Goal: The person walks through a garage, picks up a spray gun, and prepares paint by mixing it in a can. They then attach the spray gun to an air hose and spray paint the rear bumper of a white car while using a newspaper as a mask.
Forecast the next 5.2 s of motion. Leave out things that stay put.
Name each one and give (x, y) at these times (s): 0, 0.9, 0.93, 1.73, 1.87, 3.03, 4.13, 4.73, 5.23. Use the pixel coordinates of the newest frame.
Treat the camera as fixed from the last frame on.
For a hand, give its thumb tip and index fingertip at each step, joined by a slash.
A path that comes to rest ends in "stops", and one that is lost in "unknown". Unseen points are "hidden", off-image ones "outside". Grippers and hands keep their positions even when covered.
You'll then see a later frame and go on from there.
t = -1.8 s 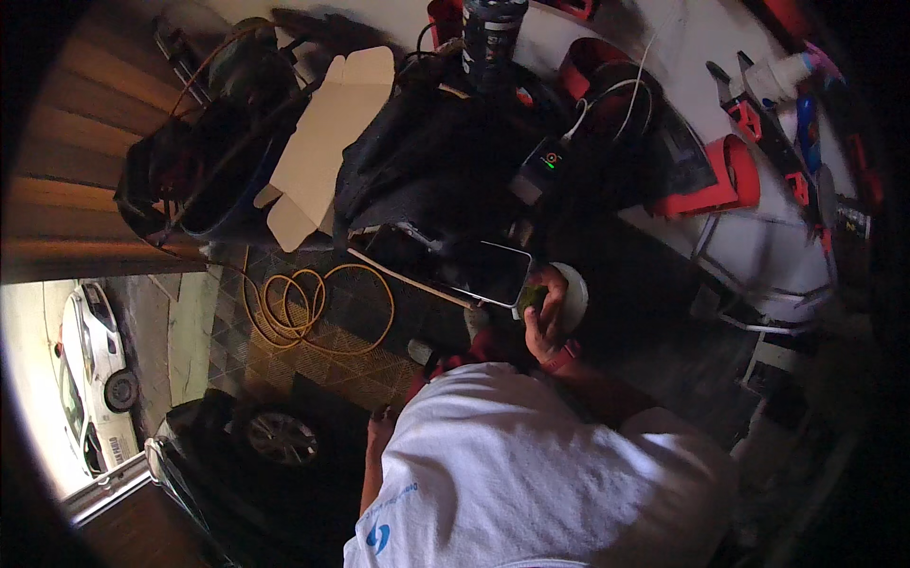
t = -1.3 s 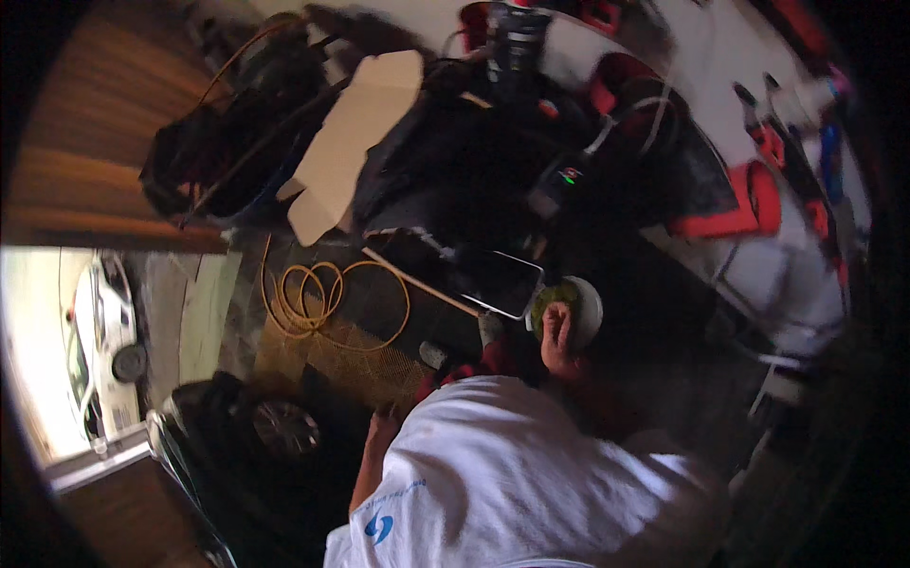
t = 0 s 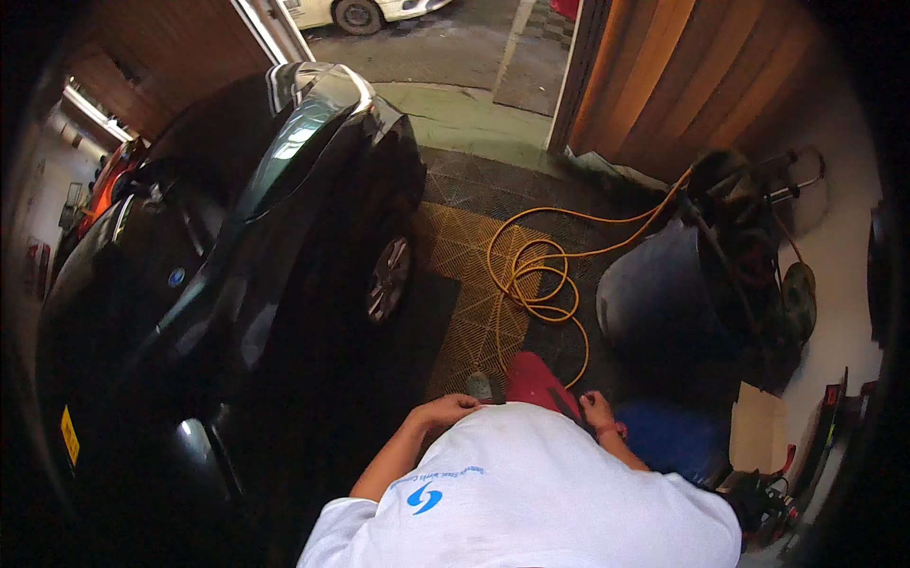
left hand: (485, 405)/(485, 414) (491, 165)/(492, 167) (491, 159)/(491, 160) (457, 56)/(452, 69) (443, 60)/(436, 73) (355, 26)/(359, 29) (270, 37)/(272, 39) (256, 46)/(259, 47) (221, 56)/(223, 59)
right hand: (581, 397)/(586, 395) (550, 129)/(556, 132) (550, 126)/(556, 128) (540, 83)/(547, 89) (537, 67)/(544, 71) (425, 4)/(432, 6) (330, 6)/(335, 6) (257, 22)/(259, 23) (263, 26)/(266, 27)

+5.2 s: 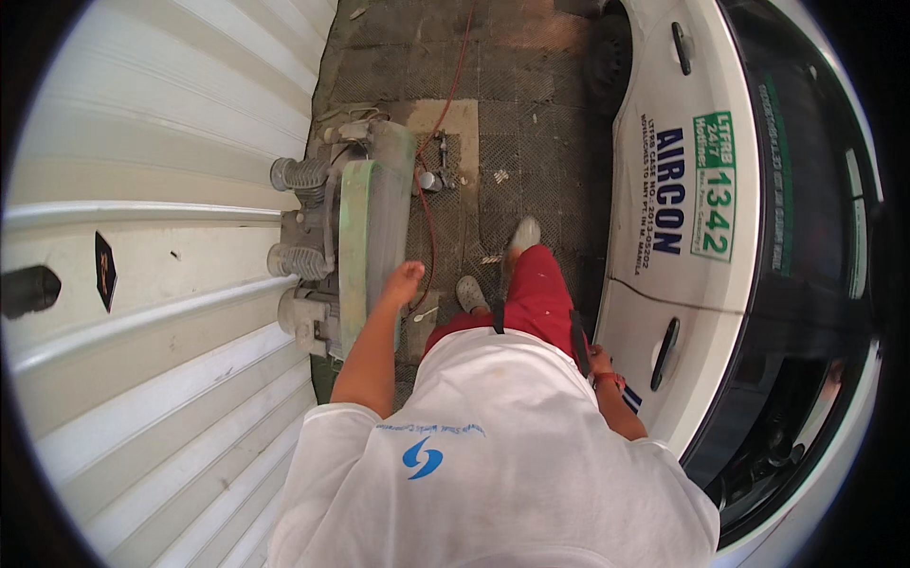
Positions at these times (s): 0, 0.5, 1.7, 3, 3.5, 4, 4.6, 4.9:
metal spray gun with paint cup: (438, 172) (438, 172) (460, 125) outside outside outside outside outside
round spray gun cup lid: (427, 180) (427, 180) (443, 119) outside outside outside outside outside
left hand: (421, 269)/(420, 269) (456, 183)/(450, 189) (486, 133)/(479, 132) outside outside outside outside outside
right hand: (582, 347)/(587, 347) (545, 208)/(555, 210) (512, 122)/(516, 100) outside outside outside outside outside

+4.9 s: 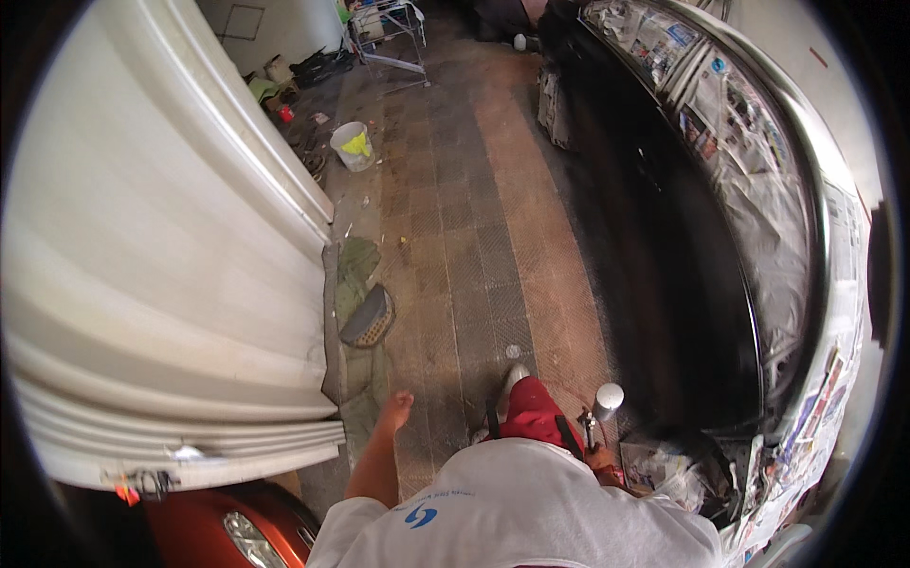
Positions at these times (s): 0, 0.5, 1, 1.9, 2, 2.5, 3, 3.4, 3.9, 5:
metal spray gun with paint cup: (597, 417) (577, 250) (551, 150) (511, 50) (497, 36) (459, 8) outside outside outside outside
round spray gun cup lid: (610, 395) (585, 230) (560, 137) (513, 45) (500, 31) (454, 5) outside outside outside outside
left hand: (411, 396)/(406, 395) (412, 317)/(411, 323) (415, 187)/(412, 195) (439, 77)/(439, 83) (448, 56)/(447, 63) (465, 7)/(465, 12) outside outside outside outside
right hand: (581, 446)/(591, 450) (570, 272)/(579, 281) (542, 159)/(553, 171) (511, 55)/(518, 57) (499, 39)/(504, 41) (465, 9)/(467, 8) outside outside outside outside

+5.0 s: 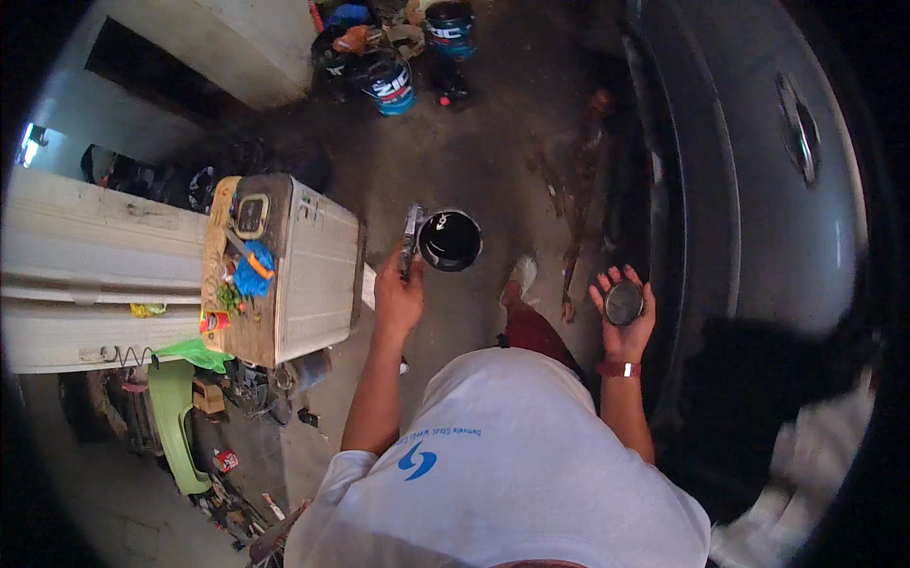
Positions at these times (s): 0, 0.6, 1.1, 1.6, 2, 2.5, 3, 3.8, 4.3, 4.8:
metal spray gun with paint cup: (432, 240) (402, 40) outside outside outside outside outside outside outside outside
round spray gun cup lid: (623, 302) (573, 11) outside outside outside outside outside outside outside outside
left hand: (417, 259)/(407, 244) (397, 46)/(382, 49) outside outside outside outside outside outside outside outside
right hand: (650, 283)/(626, 266) (603, 24)/(578, 21) outside outside outside outside outside outside outside outside

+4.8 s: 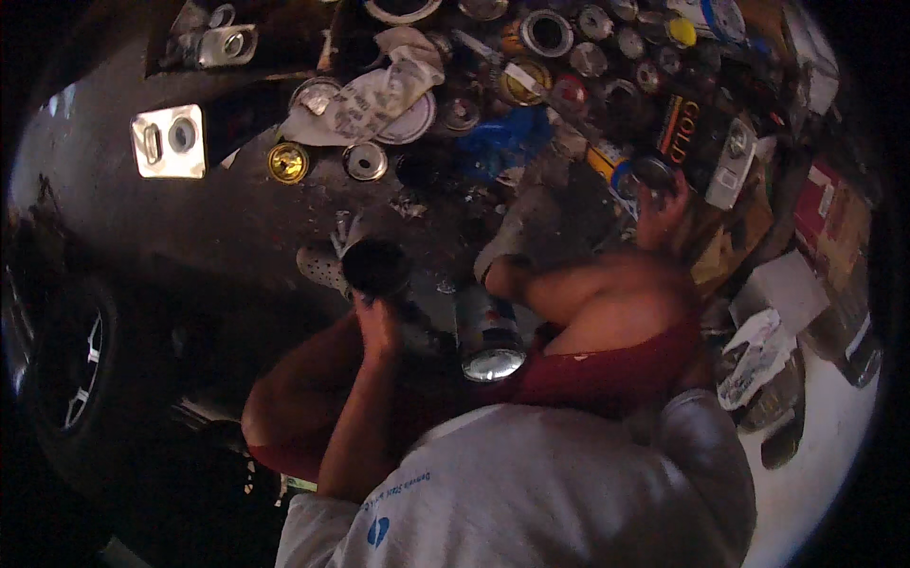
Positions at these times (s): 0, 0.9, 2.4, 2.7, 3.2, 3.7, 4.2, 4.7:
metal spray gun with paint cup: (373, 271) (364, 192) (339, 188) (356, 183) (367, 186) (355, 195) (355, 212) (355, 212)
small open can of dark paint: (459, 114) (459, 114) (464, 84) (471, 79) (476, 87) (461, 94) (456, 102) (458, 114)
left hand: (386, 282)/(376, 267) (389, 226)/(348, 219) (366, 218)/(353, 207) (368, 212)/(352, 202) (381, 207)/(356, 198) (369, 223)/(344, 214) (244, 376)/(192, 333) (248, 334)/(214, 296)
right hand: (638, 185)/(673, 169) (616, 168)/(659, 158) (449, 135)/(485, 90) (451, 119)/(455, 77) (455, 118)/(458, 86) (461, 122)/(449, 101) (443, 126)/(449, 104) (446, 125)/(463, 96)

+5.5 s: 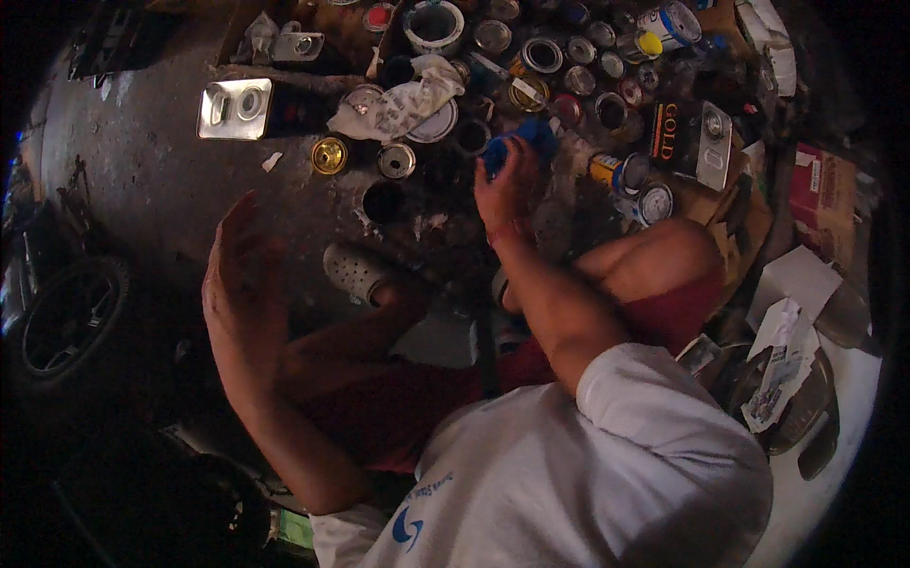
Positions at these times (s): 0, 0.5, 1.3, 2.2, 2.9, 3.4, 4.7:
small open can of dark paint: (471, 136) (475, 135) (471, 146) (424, 114) stops
crumpled blue plastic bag: (518, 146) (535, 137) (535, 137) (510, 147) (522, 161) (516, 183) (532, 175)
left hand: (269, 253)/(253, 202) (267, 245)/(247, 200) (294, 237)/(267, 197) (289, 241)/(267, 197) (349, 223)/(320, 180) (390, 237)/(375, 189) (526, 197)/(514, 170)
right hand: (485, 161)/(514, 138) (468, 156)/(483, 116) (457, 163)/(491, 118) (513, 155)/(516, 138) (553, 134)/(556, 126) (551, 168)/(548, 158) (543, 140)/(539, 127)

